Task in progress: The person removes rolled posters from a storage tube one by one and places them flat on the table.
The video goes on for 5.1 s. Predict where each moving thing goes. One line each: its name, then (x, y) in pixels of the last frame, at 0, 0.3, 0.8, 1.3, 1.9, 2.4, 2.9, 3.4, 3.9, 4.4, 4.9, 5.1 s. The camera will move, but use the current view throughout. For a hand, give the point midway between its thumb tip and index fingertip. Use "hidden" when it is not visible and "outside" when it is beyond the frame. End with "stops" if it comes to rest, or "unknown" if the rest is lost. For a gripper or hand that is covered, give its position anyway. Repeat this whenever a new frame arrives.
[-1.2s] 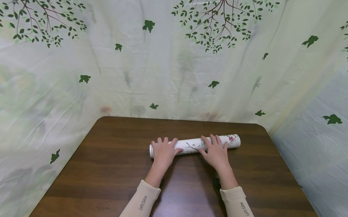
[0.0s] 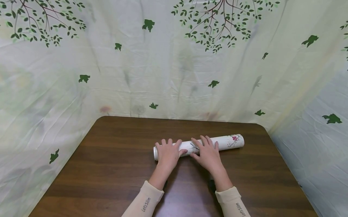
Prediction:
white floral storage tube: (199, 146) (200, 147) (203, 148) (204, 149) (205, 148) (207, 148) (210, 148) stops
left hand: (179, 146) (180, 146) (182, 147) (183, 148) (184, 148) (183, 147) (176, 142) (165, 141) (164, 149) stops

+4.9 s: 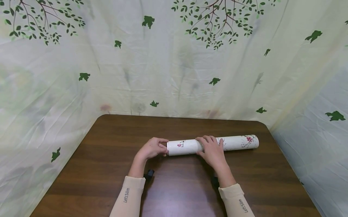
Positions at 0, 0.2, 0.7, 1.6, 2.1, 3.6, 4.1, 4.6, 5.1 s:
white floral storage tube: (213, 145) (213, 145) (214, 145) (214, 144) (214, 144) (218, 145) (220, 145) stops
left hand: (163, 147) (163, 147) (163, 147) (162, 148) (161, 148) (158, 148) (156, 148) (154, 148) (152, 148)
right hand: (191, 145) (191, 145) (192, 145) (192, 146) (193, 146) (197, 145) stops

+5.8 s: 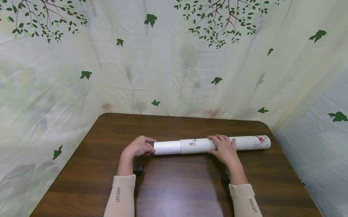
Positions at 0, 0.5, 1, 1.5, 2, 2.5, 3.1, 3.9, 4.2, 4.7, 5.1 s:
white floral storage tube: (225, 144) (226, 144) (228, 144) (228, 144) (229, 144) (231, 144) (233, 145) (234, 144) (234, 144) hidden hidden
left hand: (150, 147) (148, 147) (147, 147) (145, 147) (142, 147) (140, 147) (138, 147) (135, 147) (135, 147) (133, 147) (131, 147)

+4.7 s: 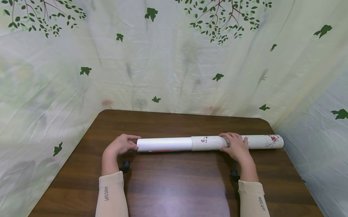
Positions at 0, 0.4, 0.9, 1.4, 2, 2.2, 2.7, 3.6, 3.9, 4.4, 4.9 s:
white floral storage tube: hidden hidden hidden (241, 143) (242, 144) (242, 144) (245, 144) (248, 145) (249, 145) (251, 145) (257, 147)
left hand: (134, 144) (132, 145) (129, 145) (128, 145) (124, 145) (123, 145) (119, 145) (114, 146) (113, 146) (113, 146) (110, 146)

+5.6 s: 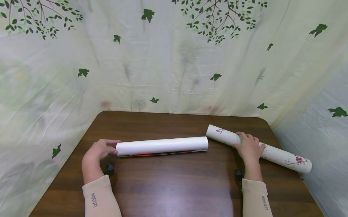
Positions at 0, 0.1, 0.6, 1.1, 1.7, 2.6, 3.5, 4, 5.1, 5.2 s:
white floral storage tube: (257, 148) (257, 149) (257, 150) (257, 150) (257, 148) (257, 146) (248, 141) (240, 136) (230, 131) (228, 130)
rolled white poster: (163, 146) (163, 146) (169, 147) (170, 147) (170, 147) (170, 147) (172, 147) (173, 147) (178, 146) (178, 146)
left hand: (113, 147) (114, 147) (119, 147) (121, 147) (121, 147) (120, 147) (123, 146) (124, 145) (130, 144) (130, 144)
right hand: (229, 139) (229, 138) (229, 137) (232, 137) (264, 145) (275, 153) (266, 148) (257, 142) (245, 136) (243, 134)

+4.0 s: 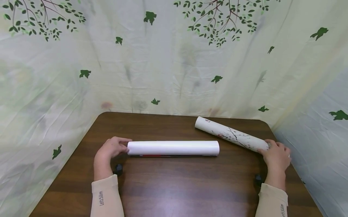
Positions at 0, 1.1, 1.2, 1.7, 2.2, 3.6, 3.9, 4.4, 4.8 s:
white floral storage tube: (241, 139) (230, 133) (229, 132) (221, 129) (214, 126) (202, 123) (201, 123) stops
rolled white poster: (173, 148) (179, 148) (179, 148) (180, 148) (180, 148) (182, 146) (181, 146) (182, 143) (183, 143)
left hand: (125, 147) (130, 145) (130, 145) (131, 145) (131, 145) (134, 143) (133, 141) (134, 140) (136, 141)
right hand: (258, 145) (246, 138) (244, 137) (236, 132) (229, 128) (216, 123) (215, 123) (214, 122) (212, 122)

